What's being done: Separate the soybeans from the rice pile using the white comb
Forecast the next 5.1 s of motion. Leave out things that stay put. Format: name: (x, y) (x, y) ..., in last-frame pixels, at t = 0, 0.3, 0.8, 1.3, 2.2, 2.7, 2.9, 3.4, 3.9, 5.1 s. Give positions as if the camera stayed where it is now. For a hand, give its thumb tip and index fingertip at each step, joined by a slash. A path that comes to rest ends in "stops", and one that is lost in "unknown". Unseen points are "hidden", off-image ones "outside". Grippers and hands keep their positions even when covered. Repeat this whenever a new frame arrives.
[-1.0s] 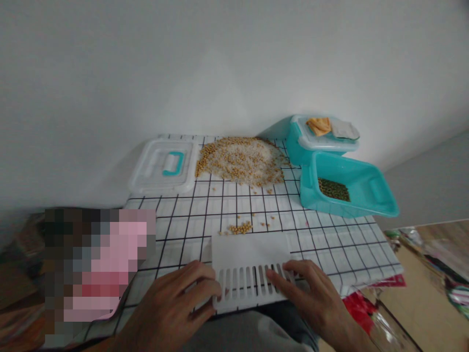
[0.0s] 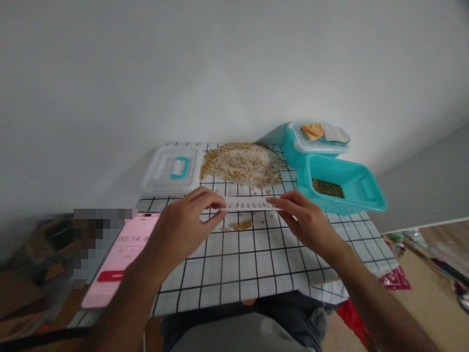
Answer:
white slotted comb scraper: (248, 204) (239, 173) (241, 172) (241, 172) (241, 179) (241, 183) (242, 180) (242, 184) (241, 182) (237, 192)
left hand: (225, 211)/(223, 210) (215, 167)/(213, 160) (221, 168)/(218, 162) (222, 168)/(219, 162) (221, 176)/(218, 173) (221, 180)/(219, 177) (222, 178)/(218, 175) (223, 184)/(221, 181) (222, 183)/(218, 181) (214, 199)/(212, 193)
right hand: (282, 213)/(269, 201) (263, 174)/(259, 176) (262, 171)/(263, 176) (261, 172)/(263, 177) (263, 178)/(263, 183) (265, 182)/(264, 186) (264, 179)/(263, 182) (266, 184)/(262, 185) (266, 182)/(262, 183) (264, 189)/(257, 189)

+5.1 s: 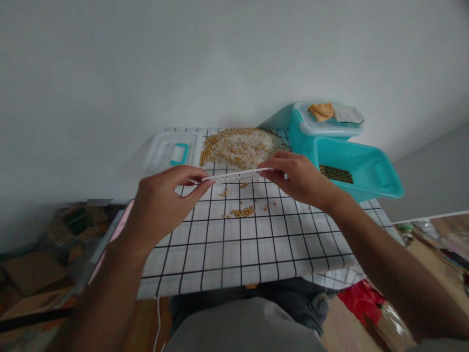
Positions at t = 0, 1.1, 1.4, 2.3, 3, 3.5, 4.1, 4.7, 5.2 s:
white slotted comb scraper: (236, 177) (227, 192) (224, 192) (244, 203) (246, 181) (256, 162) (254, 165) (255, 166) (253, 172)
left hand: (211, 184)/(209, 178) (207, 214)/(205, 208) (200, 216)/(197, 208) (240, 236)/(245, 232) (227, 208)/(231, 201) (236, 164)/(234, 158) (235, 169)/(232, 164) (234, 170)/(232, 166) (232, 176)/(229, 171)
right hand: (265, 173)/(258, 174) (253, 172)/(242, 174) (253, 171)/(240, 171) (263, 178)/(250, 183) (276, 162)/(262, 162) (286, 154)/(276, 154) (284, 158)/(274, 158) (287, 163)/(276, 161) (286, 169)/(275, 167)

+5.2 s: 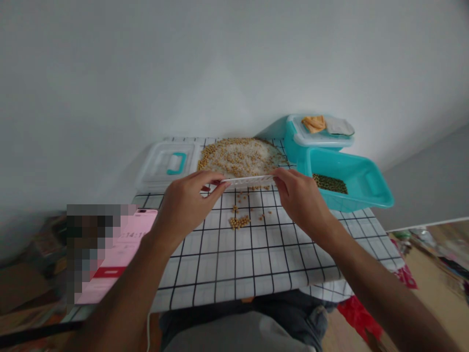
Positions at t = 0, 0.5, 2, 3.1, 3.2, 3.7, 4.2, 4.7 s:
white slotted comb scraper: (248, 182) (248, 187) (261, 190) (296, 235) (287, 232) (258, 235) (257, 220) (243, 226)
left hand: (227, 186)/(225, 181) (227, 192)/(225, 186) (237, 191)/(236, 186) (275, 210)/(287, 208) (268, 213)/(280, 212) (236, 215)/(251, 212) (243, 199)/(257, 194) (226, 208)/(239, 199)
right hand: (280, 179)/(270, 177) (283, 187)/(271, 183) (299, 205)/(288, 194) (301, 264)/(296, 237) (296, 263)/(287, 233) (272, 275)/(255, 236) (266, 255)/(257, 220) (255, 260)/(240, 227)

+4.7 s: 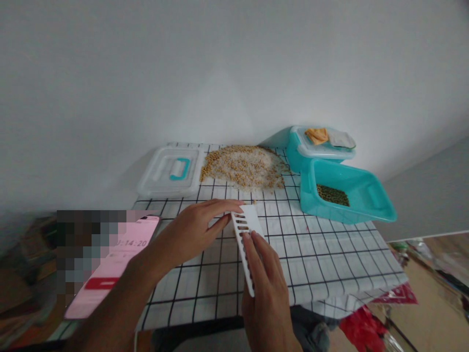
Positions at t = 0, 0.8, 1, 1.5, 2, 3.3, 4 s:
white slotted comb scraper: (248, 238) (278, 211) (280, 214) (278, 221) (274, 223) (260, 227) (264, 243)
left hand: (232, 218)/(245, 209) (251, 198)/(258, 193) (248, 201)/(256, 197) (248, 208)/(258, 203) (241, 213)/(251, 206) (233, 247)/(242, 234) (234, 270)/(245, 256)
right hand: (259, 273)/(247, 239) (291, 222)/(280, 207) (290, 225)/(278, 208) (294, 234)/(279, 219) (289, 235)/(274, 220) (286, 231)/(267, 222) (287, 256)/(272, 244)

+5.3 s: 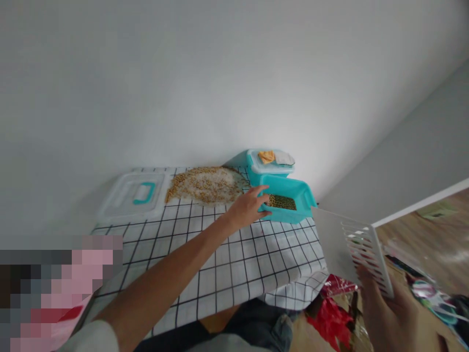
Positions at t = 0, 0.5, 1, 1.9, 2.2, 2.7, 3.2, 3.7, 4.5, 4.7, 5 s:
white slotted comb scraper: (352, 250) (337, 227) (319, 200) (311, 228) (296, 236) (293, 238) (249, 234) (208, 231) (210, 267) (211, 268) (212, 274)
open teal bin with beans: (284, 199) (277, 231) (216, 237) (226, 349) outside outside outside outside outside stops
left hand: (271, 213)/(267, 207) (235, 256)/(236, 258) (170, 295)/(162, 307) unknown

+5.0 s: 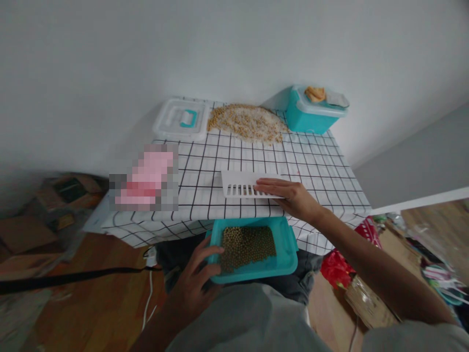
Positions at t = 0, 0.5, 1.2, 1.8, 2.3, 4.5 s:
white slotted comb scraper: (253, 185) (254, 196) (256, 235) (272, 186) (256, 214) hidden
open teal bin with beans: (251, 249) (252, 249) (253, 253) (253, 249) (252, 250) (353, 136)
left hand: (219, 274)/(220, 276) (221, 274)/(222, 276) (222, 272)/(222, 274) (222, 272)/(221, 275) (221, 272)/(222, 274) (313, 170)/(321, 140)
right hand: (273, 197)/(255, 187) (276, 209)/(257, 200) (286, 248)/(262, 241) (294, 203)/(281, 188) (281, 227)/(261, 217) unknown

